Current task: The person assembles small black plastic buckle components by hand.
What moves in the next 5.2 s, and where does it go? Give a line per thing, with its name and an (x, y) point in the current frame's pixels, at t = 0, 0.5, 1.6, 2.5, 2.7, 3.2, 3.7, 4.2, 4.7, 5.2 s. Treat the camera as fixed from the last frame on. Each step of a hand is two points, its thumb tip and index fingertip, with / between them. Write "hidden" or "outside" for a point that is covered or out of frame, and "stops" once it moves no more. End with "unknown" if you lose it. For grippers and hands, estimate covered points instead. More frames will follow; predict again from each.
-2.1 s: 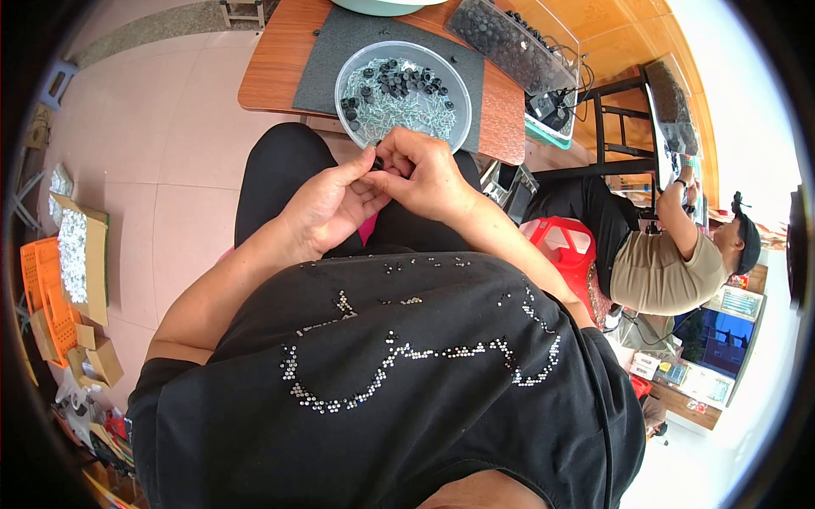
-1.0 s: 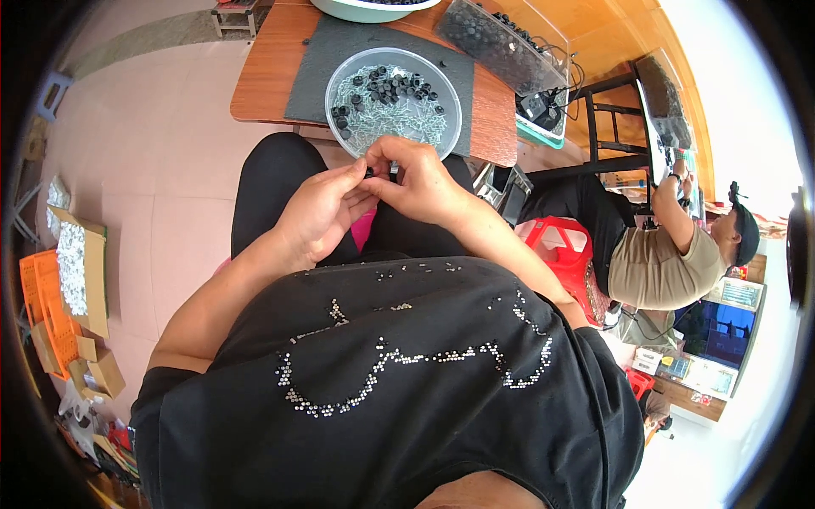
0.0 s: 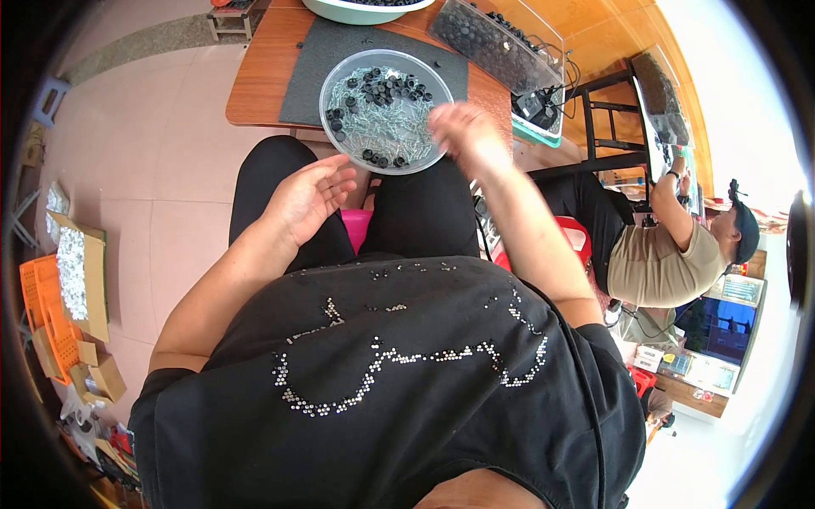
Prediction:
left hand: (335, 162)/(349, 156) (336, 167)/(349, 161) (335, 166)/(349, 159) (345, 152)/(361, 150) (345, 151)/(363, 150) (343, 151)/(359, 145) (345, 152)/(358, 142) (348, 157)/(361, 151) stops
right hand: (445, 109)/(442, 108) (404, 104)/(402, 99) (415, 97)/(410, 95) (359, 163)/(357, 151) (355, 168)/(355, 155) (360, 163)/(359, 152) (369, 155)/(368, 144) (383, 138)/(381, 134) (411, 107)/(415, 105) (411, 107)/(415, 106)

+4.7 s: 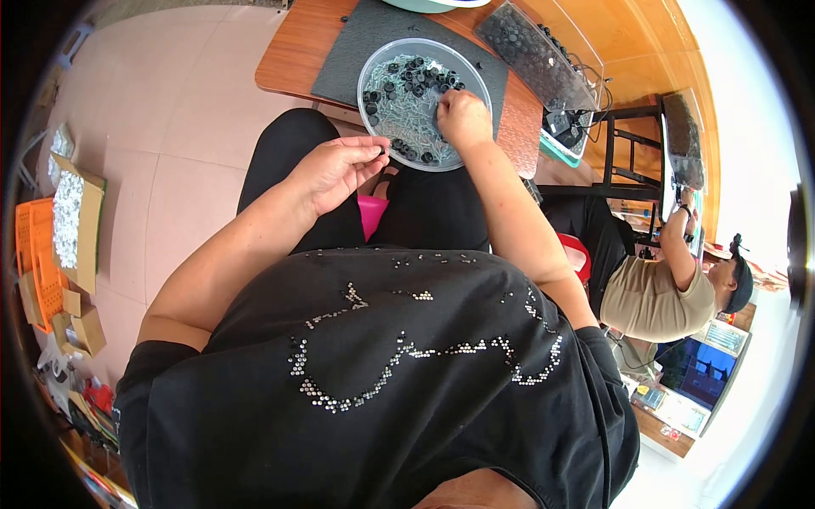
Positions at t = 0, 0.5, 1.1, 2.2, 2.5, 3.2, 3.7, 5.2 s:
small silver metal pin: hidden hidden (419, 112) (387, 144) (386, 147) (390, 139) (389, 140) (390, 151)
right hand: (446, 102)/(451, 101) (446, 102)/(451, 102) (424, 111)/(425, 103) (395, 140)/(392, 138) (397, 142)/(392, 145) (410, 125)/(405, 130) (402, 137)/(401, 137) (407, 148)/(404, 141)

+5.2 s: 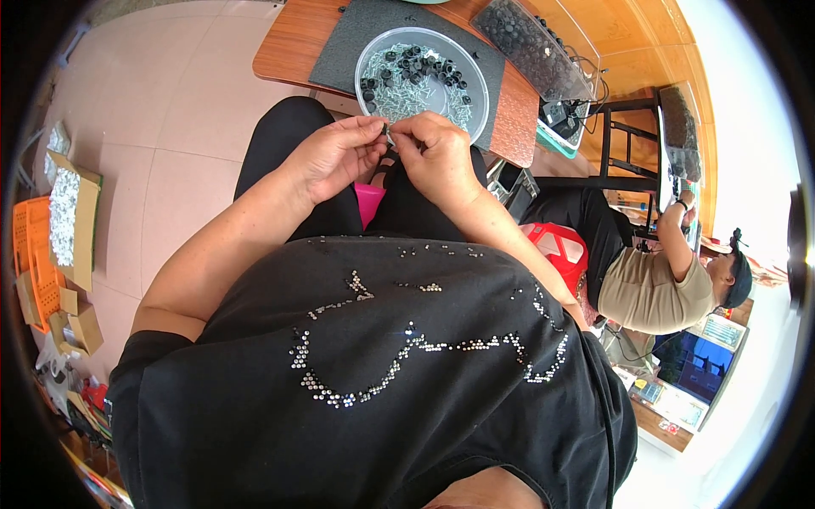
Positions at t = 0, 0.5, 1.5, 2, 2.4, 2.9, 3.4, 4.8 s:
small black plastic buckle body: (386, 129) (386, 132) (380, 120) (376, 116) (374, 115) (378, 116) (393, 136) (390, 126)
small silver metal pin: (388, 136) (389, 136) (382, 118) (379, 113) (375, 113) (379, 113) hidden hidden
round black plastic cap: hidden hidden hidden (431, 85) (436, 87) (383, 124) (397, 116) (398, 130)
left hand: (380, 119)/(388, 119) (381, 127)/(393, 126) (372, 116)/(385, 117) (368, 112)/(380, 114) (366, 111)/(378, 112) (368, 107)/(383, 111) (384, 125)/(400, 123) (377, 120)/(391, 110)
right hand: (404, 133)/(402, 126) (398, 137)/(395, 127) (425, 83)/(433, 80) (432, 91)/(438, 78) (434, 91)/(447, 84) (390, 130)/(390, 114) (396, 123)/(399, 114) (396, 136)/(405, 120)

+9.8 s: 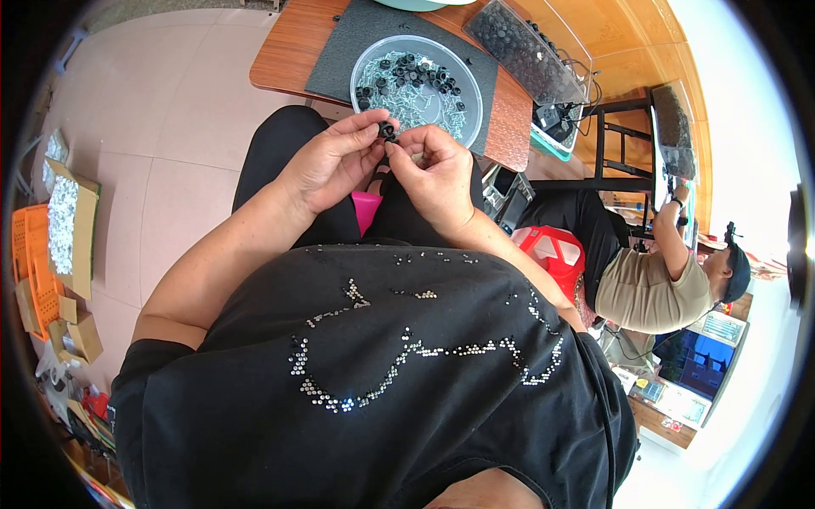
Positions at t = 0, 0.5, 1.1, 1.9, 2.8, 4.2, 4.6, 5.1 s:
small black plastic buckle body: hidden hidden hidden hidden hidden (402, 97) (386, 139) hidden
left hand: (375, 125)/(391, 111) (376, 126)/(393, 116) (378, 127)/(393, 125) (383, 133)/(389, 138) (363, 130)/(380, 129) (370, 138)/(377, 134) (377, 139)/(386, 140) (383, 142)/(392, 144)
right hand: (396, 145)/(401, 143) (395, 143)/(400, 140) (384, 149)/(389, 127) (390, 149)/(395, 148) (521, 46)/(519, 48) (404, 99)/(408, 90) (396, 145)/(396, 135) (388, 145)/(387, 137)

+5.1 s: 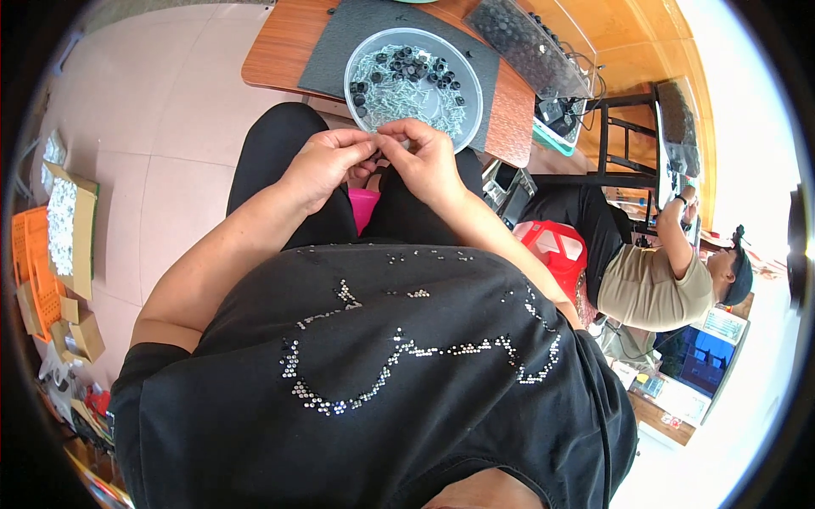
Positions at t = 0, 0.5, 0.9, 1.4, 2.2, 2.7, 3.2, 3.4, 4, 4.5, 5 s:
small black plastic buckle body: hidden hidden hidden (376, 150) (377, 154) (374, 154) (381, 149) (389, 141) (387, 140) (379, 145) (377, 144)
round black plastic cap: hidden hidden (349, 145) (351, 150) (351, 151) (350, 152) (357, 154) (360, 155) (359, 137) (369, 141) (374, 141)
left hand: (377, 140)/(387, 141) (376, 151)/(385, 142) (373, 152)/(384, 126) (378, 154)/(390, 128) (376, 158)/(388, 136) (375, 157)/(387, 133) (372, 139)/(384, 129) (367, 137)/(383, 127) (373, 141)/(382, 118) (373, 151)/(390, 125) (373, 131)/(393, 113)

